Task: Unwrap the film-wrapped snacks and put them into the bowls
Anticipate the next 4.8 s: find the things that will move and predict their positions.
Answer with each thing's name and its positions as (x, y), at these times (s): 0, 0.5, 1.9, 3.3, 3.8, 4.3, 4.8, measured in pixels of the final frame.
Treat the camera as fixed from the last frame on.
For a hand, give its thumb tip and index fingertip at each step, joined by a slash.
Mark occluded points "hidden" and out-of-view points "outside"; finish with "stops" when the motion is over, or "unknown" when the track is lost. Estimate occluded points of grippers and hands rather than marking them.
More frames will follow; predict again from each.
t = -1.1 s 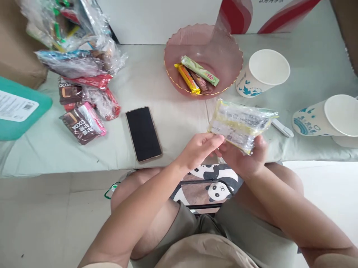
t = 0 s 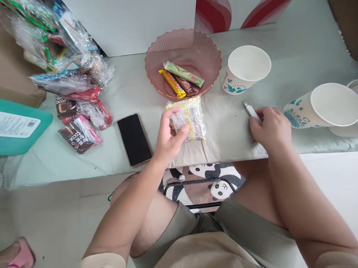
yellow and green snack packets: (188, 121) (196, 122) (179, 115) (179, 118) (201, 129) (180, 124) (197, 144)
clear plastic film: (188, 121) (197, 122) (180, 115) (180, 119) (202, 130) (188, 144) (195, 162)
white utility knife: (255, 116) (210, 145) (198, 147) (241, 120) (246, 125) stops
left hand: (189, 127)/(181, 110) (197, 130)/(197, 121) (179, 121)/(170, 112) (165, 120)/(165, 115) (194, 130)/(198, 123) (170, 118)/(165, 113) (200, 149)/(193, 119)
right hand: (252, 119)/(253, 117) (206, 138)/(204, 147) (192, 149)/(196, 157) (236, 123)/(237, 117) (214, 137)/(218, 142) (207, 161)/(208, 165) (206, 143)/(206, 136)

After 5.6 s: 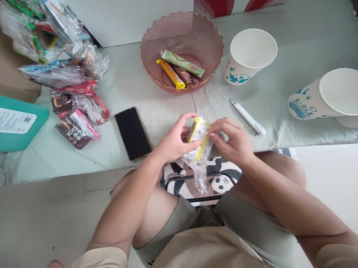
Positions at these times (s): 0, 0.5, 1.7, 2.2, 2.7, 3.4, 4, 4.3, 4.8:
yellow and green snack packets: (199, 139) (202, 146) (195, 129) (193, 128) (192, 127) (189, 125) (184, 121) (175, 114) (174, 116)
clear plastic film: (200, 154) (198, 149) (197, 125) (194, 125) (195, 128) (191, 125) (188, 127) (171, 107) (173, 111)
left hand: (202, 144)/(199, 118) (199, 151)/(201, 121) (191, 120)/(200, 112) (191, 122)/(192, 114) (185, 121)/(194, 114) (182, 122)/(186, 109) (174, 118)/(179, 102) (169, 116)/(167, 95) (171, 115)/(164, 96)
right hand: (209, 132)/(209, 136) (225, 111)/(226, 117) (206, 129)/(208, 128) (219, 122)/(217, 128) (208, 131)/(212, 138) (211, 124)/(215, 127) (206, 130)/(208, 137) (219, 137)/(222, 130) (214, 130)/(215, 135)

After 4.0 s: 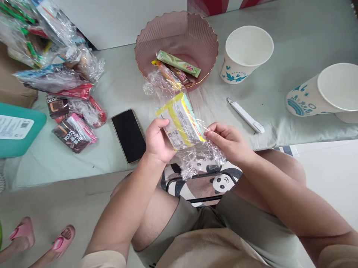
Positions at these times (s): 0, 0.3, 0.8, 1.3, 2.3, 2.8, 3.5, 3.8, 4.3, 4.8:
yellow and green snack packets: (181, 122) (171, 116) (171, 117) (181, 127) (189, 134) (196, 137) (227, 117) (249, 68) (177, 63) (178, 66)
clear plastic film: (185, 128) (166, 108) (169, 113) (185, 131) (196, 130) (196, 131) (173, 121) (180, 127) (183, 131) (177, 129)
left hand: (170, 119)/(175, 103) (164, 117)/(162, 97) (167, 117)/(160, 98) (174, 115)/(172, 109) (179, 114)/(181, 117) (180, 113)/(192, 113) (140, 112)/(153, 109) (142, 115)/(152, 115) (153, 116)/(158, 121) (153, 111)/(163, 117)
right hand: (203, 131)/(206, 138) (216, 138)/(219, 131) (212, 131)/(213, 136) (219, 132)/(226, 120) (217, 133)/(220, 130) (197, 141)/(200, 130) (232, 122)/(221, 110) (238, 69)/(221, 64) (175, 61)/(173, 47) (184, 118)/(186, 104)

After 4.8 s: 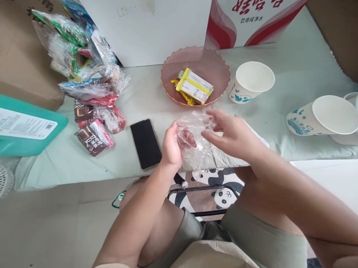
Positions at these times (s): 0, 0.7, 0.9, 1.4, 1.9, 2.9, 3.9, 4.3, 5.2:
clear plastic film: (196, 139) (213, 131) (210, 135) (209, 134) (224, 141) (201, 133) (205, 153) (222, 123) (224, 129)
left hand: (175, 122)/(184, 128) (196, 135)/(182, 119) (194, 128)/(184, 119) (161, 109)/(164, 124) (189, 123)/(186, 130) (179, 126)/(164, 149) (169, 136)/(166, 158) (190, 126)/(195, 128) (181, 120)/(181, 128)
right hand: (204, 130)/(204, 118) (244, 120)/(235, 131) (240, 133)/(228, 141) (261, 114)/(251, 123) (270, 107)/(269, 115) (232, 138)/(245, 102) (226, 138)/(230, 146) (245, 117)/(249, 127) (267, 110)/(268, 123)

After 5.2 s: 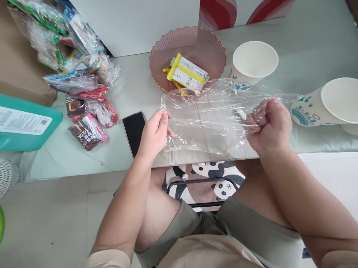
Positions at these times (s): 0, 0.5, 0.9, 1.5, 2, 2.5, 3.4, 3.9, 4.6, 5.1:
clear plastic film: (215, 121) (212, 120) (195, 109) (196, 109) (195, 119) (191, 115) (186, 114) (189, 115) (183, 116) (183, 119)
left hand: (170, 112)/(172, 121) (168, 117)/(173, 130) (131, 107)/(150, 124) (139, 114)/(149, 115) (138, 104)/(138, 98) (161, 113)/(142, 97) (152, 107)/(135, 97) (156, 107)/(139, 99) (152, 110)/(135, 99) (151, 113)/(134, 100)
right hand: (262, 98)/(264, 113) (261, 95)/(262, 106) (243, 115)/(262, 84) (241, 114)/(243, 104) (242, 110)/(249, 116) (239, 110)/(238, 105) (227, 114)/(232, 116) (227, 116)/(234, 122) (222, 129)/(228, 134) (215, 137)/(220, 144)

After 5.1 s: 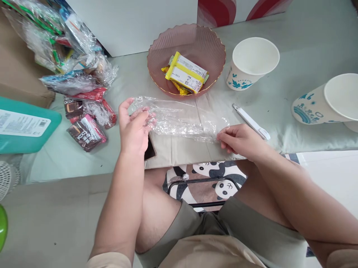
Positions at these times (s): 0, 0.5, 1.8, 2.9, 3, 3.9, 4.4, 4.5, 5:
clear plastic film: (182, 118) (178, 123) (203, 149) (207, 119) (205, 119) (205, 148) (204, 135) (202, 133) (206, 133)
left hand: (149, 113)/(132, 100) (141, 105)/(127, 105) (159, 105)/(161, 99) (200, 132)/(174, 104) (195, 133)/(182, 112) (200, 143)/(187, 116) (198, 131)/(178, 114) (196, 129)/(173, 110) (203, 132)/(199, 131)
right hand: (215, 137)/(220, 144) (212, 135)/(224, 147) (196, 148)/(198, 143) (213, 130)/(229, 99) (213, 134)/(232, 97) (219, 131)/(218, 130) (207, 142)/(208, 121) (209, 139)/(208, 127) (206, 138)/(208, 135)

